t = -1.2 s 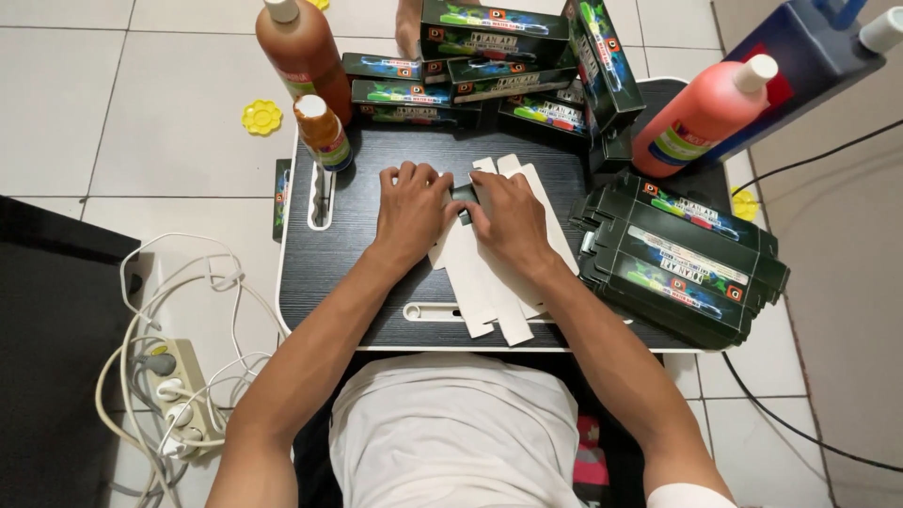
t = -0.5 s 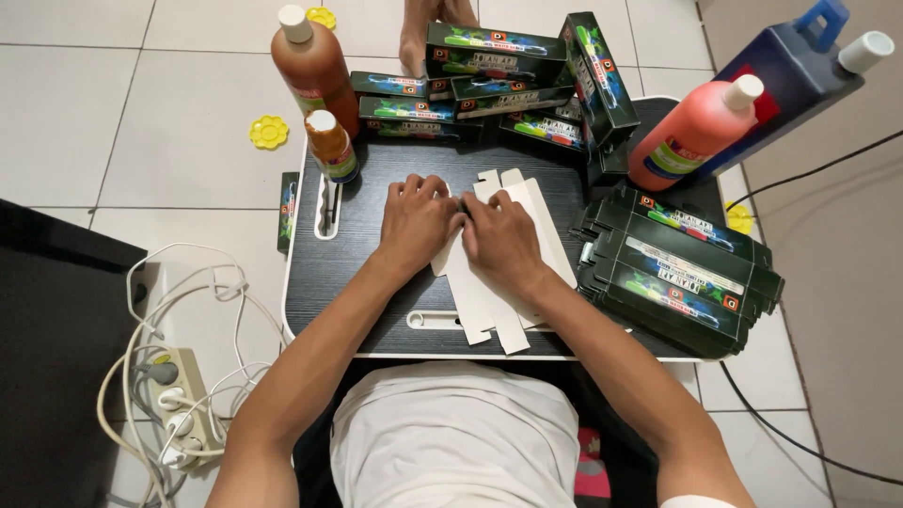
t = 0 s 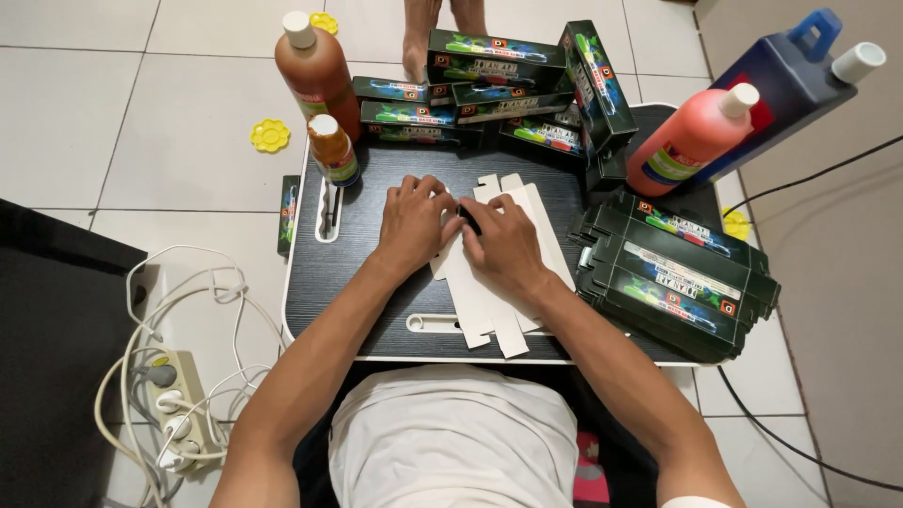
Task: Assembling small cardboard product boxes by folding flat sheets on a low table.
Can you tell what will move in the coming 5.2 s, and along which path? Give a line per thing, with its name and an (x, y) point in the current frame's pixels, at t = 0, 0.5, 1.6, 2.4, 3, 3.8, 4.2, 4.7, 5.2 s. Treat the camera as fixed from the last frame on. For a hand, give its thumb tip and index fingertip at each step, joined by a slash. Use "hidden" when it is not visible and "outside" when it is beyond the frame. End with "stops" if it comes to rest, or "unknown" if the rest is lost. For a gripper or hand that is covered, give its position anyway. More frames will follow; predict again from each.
flat white cardboard box blank: (498, 268) (498, 267) (474, 267) stops
left hand: (460, 221)/(449, 212) (460, 220)/(449, 214) (440, 190)/(425, 196) (453, 204)/(451, 188) (442, 203)/(450, 199) (451, 209)/(452, 210) (449, 206)/(450, 211) (451, 206)/(451, 206) (456, 209)/(451, 204)
right hand: (465, 227)/(462, 203) (467, 220)/(464, 202) (478, 223)/(479, 199) (473, 227)/(480, 198) (469, 227)/(465, 204) (467, 223)/(464, 211) (473, 227)/(462, 216) (471, 229)/(464, 224) (476, 223)/(477, 220)

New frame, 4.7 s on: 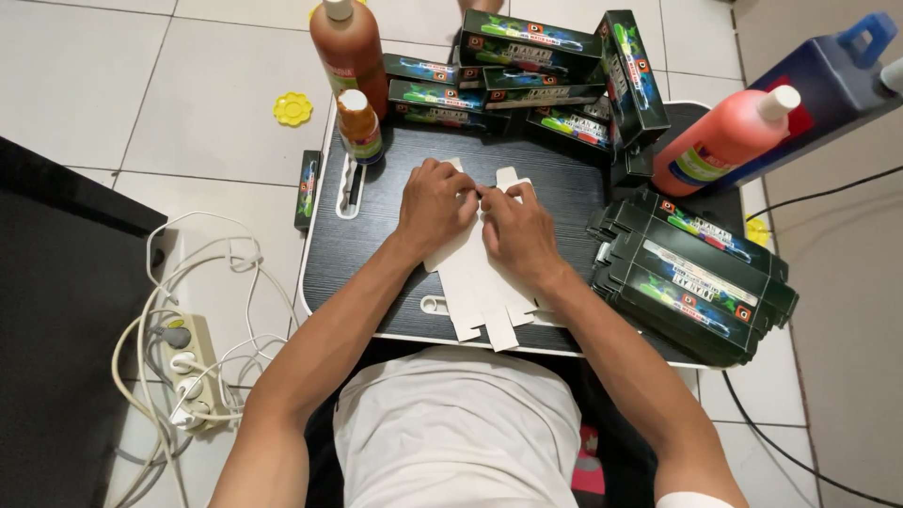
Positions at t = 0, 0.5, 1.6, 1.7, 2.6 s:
left hand: (471, 192)/(471, 192) (476, 195)/(471, 189) (491, 200)/(469, 188) (488, 188)/(471, 189) (481, 193)/(477, 173)
right hand: (489, 216)/(483, 211) (496, 210)/(496, 207) (506, 201)/(507, 188) (502, 200)/(505, 184) (504, 203)/(520, 180)

